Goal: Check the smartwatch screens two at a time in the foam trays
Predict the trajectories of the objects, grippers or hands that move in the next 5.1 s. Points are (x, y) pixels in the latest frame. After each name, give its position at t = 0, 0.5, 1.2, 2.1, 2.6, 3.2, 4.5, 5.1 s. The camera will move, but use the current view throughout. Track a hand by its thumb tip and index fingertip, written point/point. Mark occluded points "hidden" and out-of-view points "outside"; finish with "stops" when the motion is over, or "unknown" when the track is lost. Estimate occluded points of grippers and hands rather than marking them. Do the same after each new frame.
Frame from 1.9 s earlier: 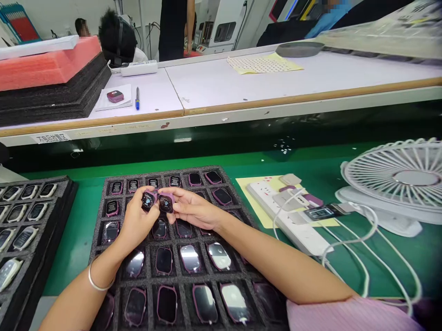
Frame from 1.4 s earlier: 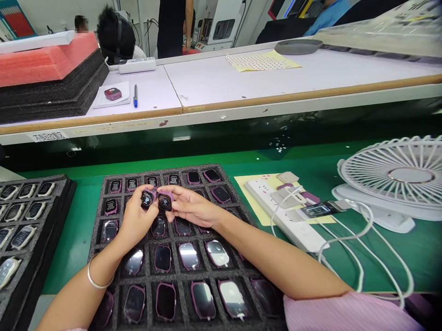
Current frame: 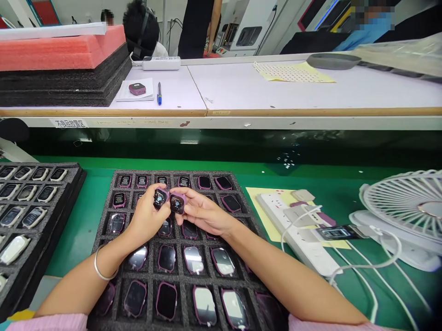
purple smartwatch: (177, 203) (177, 203) (179, 194) stops
left hand: (168, 202)/(166, 187) (168, 203)/(167, 187) (168, 198)/(162, 181) (167, 194)/(165, 181) (170, 200)/(167, 187) (169, 199)/(166, 188) (171, 201)/(167, 189) (173, 194)/(167, 187)
right hand: (184, 208)/(172, 192) (183, 208)/(172, 192) (185, 195)/(173, 183) (182, 200)/(177, 185) stops

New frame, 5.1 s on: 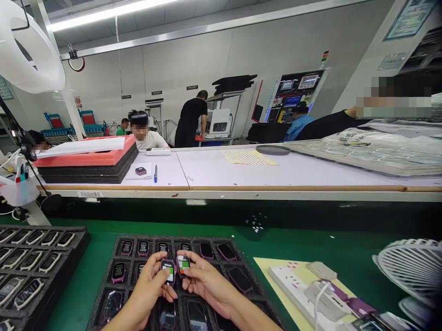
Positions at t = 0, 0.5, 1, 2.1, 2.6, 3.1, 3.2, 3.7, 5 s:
purple smartwatch: (184, 264) (184, 263) (184, 265) (183, 262) (185, 264) (185, 262) (185, 263) (184, 266) outside
left hand: (172, 262)/(169, 254) (165, 253)/(169, 256) (154, 246)/(168, 256) (172, 274)/(167, 252) (170, 270)/(169, 256) (171, 269)/(170, 257) stops

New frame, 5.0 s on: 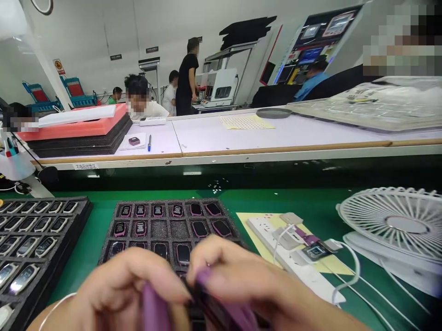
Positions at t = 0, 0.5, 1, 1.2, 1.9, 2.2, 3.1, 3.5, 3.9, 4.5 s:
purple smartwatch: hidden hidden (100, 211) (139, 174) (143, 174) (143, 175) (142, 171) (142, 165) (142, 167) (149, 182)
purple smartwatch: (222, 305) (269, 322) (209, 212) (173, 166) (173, 173) (169, 174) (167, 168) (169, 161) (169, 164) (173, 183)
right hand: outside/(194, 280) outside/(263, 310) (226, 249)/(202, 187) (176, 176)/(169, 151) (177, 164)/(169, 160) (175, 163)/(165, 163) (172, 158)/(163, 156) (177, 148)/(163, 149) (176, 157)/(163, 151) (173, 188)/(167, 172)

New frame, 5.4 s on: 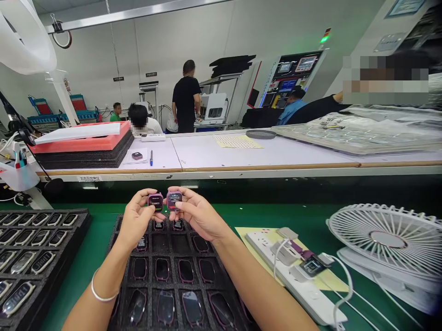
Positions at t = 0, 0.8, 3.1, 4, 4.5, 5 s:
purple smartwatch: (155, 201) (156, 201) hidden (150, 194) (157, 192) (158, 195)
purple smartwatch: (175, 200) (174, 200) (257, 300) (176, 195) (182, 192) (180, 195)
right hand: (173, 203)/(168, 190) (173, 203)/(168, 192) outside/(208, 267) (182, 188)/(171, 189) (186, 183)/(178, 182) (184, 185)/(175, 184)

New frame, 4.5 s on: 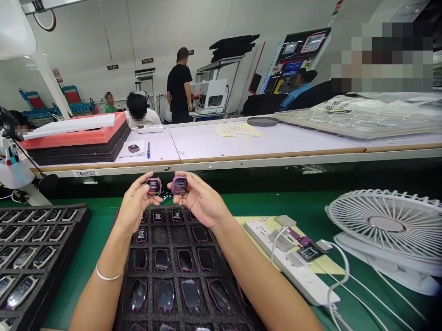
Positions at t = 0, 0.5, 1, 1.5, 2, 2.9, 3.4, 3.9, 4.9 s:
purple smartwatch: (154, 186) (155, 189) (155, 188) (154, 188) (155, 190) (159, 192) (157, 190) (152, 136) (157, 140)
purple smartwatch: (180, 185) (177, 188) (174, 188) (172, 190) (173, 191) (176, 192) (174, 190) (174, 134) (187, 138)
left hand: (152, 184)/(153, 173) (155, 188)/(153, 176) (159, 193)/(152, 176) (159, 195)/(151, 175) (163, 197)/(154, 177) (158, 195)/(158, 180) (155, 193)/(156, 177) (155, 148)/(150, 119) (173, 151)/(157, 121)
right hand: (183, 176)/(175, 175) (181, 178)/(172, 177) (177, 182)/(170, 179) (177, 184)/(169, 181) (172, 200)/(166, 178) (171, 198)/(169, 183) (174, 189)/(169, 180) (178, 126)/(171, 122) (186, 153)/(179, 123)

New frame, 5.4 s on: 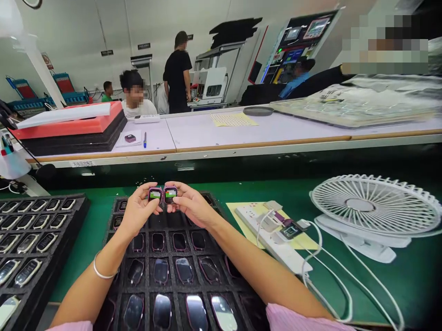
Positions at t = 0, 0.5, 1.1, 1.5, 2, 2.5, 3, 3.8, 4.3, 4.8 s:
purple smartwatch: (155, 195) (158, 199) (159, 201) (155, 202) (156, 205) (158, 206) (158, 206) (159, 219) stops
purple smartwatch: (170, 194) (171, 195) (171, 196) (173, 199) (173, 198) (173, 198) (172, 200) (174, 216) (175, 218) (176, 219)
purple smartwatch: hidden hidden hidden hidden hidden hidden hidden hidden (195, 219) (180, 201)
purple smartwatch: (214, 215) (214, 215) (214, 215) (214, 215) (214, 215) (214, 215) (214, 215) (214, 215) (212, 217) (199, 200)
left hand: (163, 199)/(157, 184) (162, 204)/(159, 192) (161, 206)/(159, 194) (156, 203)/(152, 195) (154, 202)/(153, 198) (155, 201)/(156, 197) (164, 205)/(160, 200) (163, 227)/(161, 213) (195, 220)/(192, 219) (183, 201)/(180, 198)
right hand: (171, 199)/(166, 185) (171, 204)/(167, 192) (171, 207)/(167, 195) (173, 197)/(172, 194) (175, 193)/(171, 193) (173, 195)/(170, 193) (171, 203)/(169, 199) (175, 228)/(169, 213) (212, 213)/(218, 218) (194, 201)/(193, 200)

